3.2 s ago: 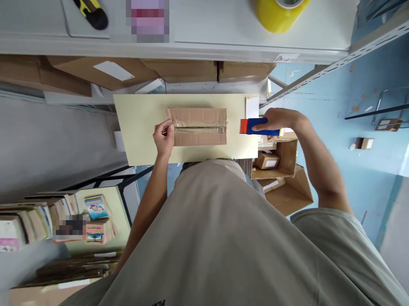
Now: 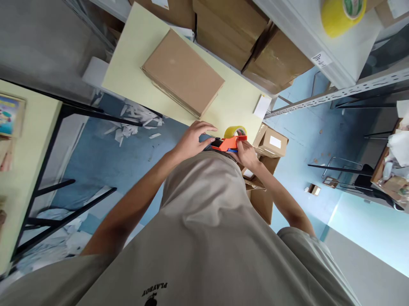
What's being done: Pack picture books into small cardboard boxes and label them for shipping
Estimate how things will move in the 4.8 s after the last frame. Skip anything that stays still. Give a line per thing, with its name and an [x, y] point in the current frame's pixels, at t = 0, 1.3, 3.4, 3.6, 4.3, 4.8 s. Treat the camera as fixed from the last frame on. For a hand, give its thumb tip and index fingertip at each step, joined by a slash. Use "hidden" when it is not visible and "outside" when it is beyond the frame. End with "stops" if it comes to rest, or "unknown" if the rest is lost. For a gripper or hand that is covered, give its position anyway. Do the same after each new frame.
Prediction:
small cardboard box: [183, 74] [183, 74] hidden [188, 82] [190, 81] [178, 88]
orange and blue tape dispenser: [229, 141] [233, 133] [231, 140] [246, 137] [230, 97] [198, 118]
left hand: [214, 139]/[218, 133] [189, 116]/[187, 119] unknown
right hand: [225, 152]/[231, 147] [231, 138]/[239, 132] [229, 147]/[231, 142] [239, 142]/[242, 138] [227, 98]/[226, 100] [201, 123]/[194, 124]

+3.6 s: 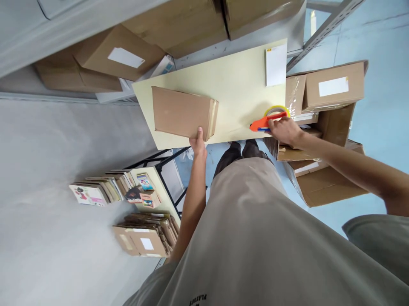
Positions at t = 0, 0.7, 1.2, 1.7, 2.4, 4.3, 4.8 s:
small cardboard box: [184, 114] [184, 113] [184, 120] [184, 113] [183, 123] [179, 121] [174, 122]
orange and blue tape dispenser: [270, 120] [227, 87] [211, 133] [219, 131] [223, 117] [225, 98] [230, 102]
left hand: [199, 124]/[197, 124] [197, 127]/[196, 127] [179, 108]/[162, 103] [192, 98]/[164, 87] [203, 120]/[187, 99] [212, 132]/[213, 120] [211, 118]/[216, 117]
right hand: [263, 132]/[267, 121] [224, 94]/[227, 91] [216, 138]/[212, 140] [222, 135]/[218, 133] [224, 123]/[223, 118] [216, 108]/[218, 105] [224, 108]/[233, 113]

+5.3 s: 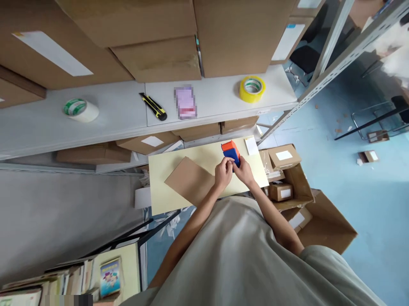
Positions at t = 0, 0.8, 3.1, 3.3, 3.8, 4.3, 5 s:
small cardboard box: [190, 180] [190, 180] [224, 162] [224, 162] [224, 162] [224, 163] [223, 158]
orange and blue tape dispenser: [231, 153] [220, 92] [222, 96] stops
left hand: [229, 161]/[233, 162] [219, 160]/[219, 149] [205, 163]/[207, 169] [205, 162]/[207, 169] [206, 162]/[207, 168] [212, 163]/[207, 170] [216, 177]/[207, 172]
right hand: [231, 161]/[235, 162] [218, 99]/[215, 92] [240, 148]/[235, 152] [236, 153]/[234, 151] [236, 153]/[234, 151] [234, 160]/[244, 163] [237, 171]/[237, 161]

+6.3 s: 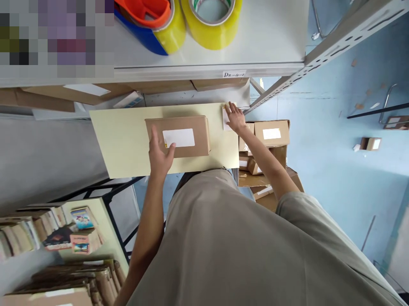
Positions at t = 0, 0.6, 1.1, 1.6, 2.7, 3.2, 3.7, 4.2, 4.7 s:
white shipping label with yellow corner: [229, 117] [228, 122] [231, 126] [234, 139] [235, 135] [235, 141] [236, 153] [204, 171] [127, 187]
left hand: [178, 143]/[153, 123] [213, 139]/[209, 116] [226, 139]/[226, 123] [227, 141]/[227, 130] [230, 134]/[232, 116] [228, 142]/[231, 127] [235, 135]/[235, 140] [191, 164]/[195, 164] [129, 178]/[137, 176]
right hand: [222, 122]/[224, 106] [232, 117]/[227, 112] [234, 134]/[229, 135] [234, 150]/[231, 152] [235, 139]/[231, 137] [235, 151]/[233, 152] [239, 146]/[241, 149] [220, 148]/[227, 152] [152, 163]/[166, 159]

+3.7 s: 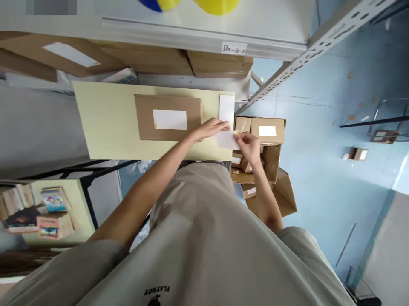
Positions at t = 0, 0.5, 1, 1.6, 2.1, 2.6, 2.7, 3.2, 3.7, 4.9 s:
white shipping label with yellow corner: [228, 140] [201, 148] [131, 155] [42, 160] [58, 163] [65, 164] [64, 162] [67, 158] [88, 149] [170, 119]
label backing paper: hidden hidden hidden hidden [66, 148] [25, 121] [19, 117] hidden hidden hidden
left hand: [229, 123]/[229, 130] [179, 144]/[183, 146] [106, 153]/[117, 153] [53, 167]/[68, 166] [63, 162]/[68, 161] unknown
right hand: [232, 134]/[234, 139] [211, 131]/[218, 138] [135, 140]/[152, 139] [26, 169]/[59, 165] [52, 163]/[76, 163] [51, 164]/[85, 166] [51, 163]/[86, 165] [52, 160]/[87, 159] [89, 152]/[121, 152] [177, 117]/[189, 123]

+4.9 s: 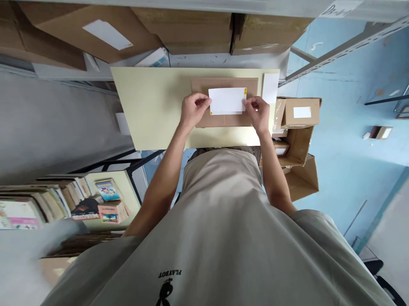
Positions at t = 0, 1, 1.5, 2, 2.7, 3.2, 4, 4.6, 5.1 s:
left hand: [213, 98]/[208, 101] [210, 103]/[208, 107] [210, 103]/[208, 107] [208, 104]/[207, 107] [212, 102]/[209, 106] [218, 108]/[209, 107] [225, 115]/[225, 100] [226, 118]/[223, 100] [227, 126]/[218, 109]
right hand: [242, 97]/[245, 104] [240, 101]/[242, 107] [240, 102]/[241, 106] [240, 102]/[240, 105] [240, 100]/[240, 105] [236, 105]/[240, 105] [228, 103]/[229, 91] [227, 116]/[225, 99] [226, 121]/[223, 103]

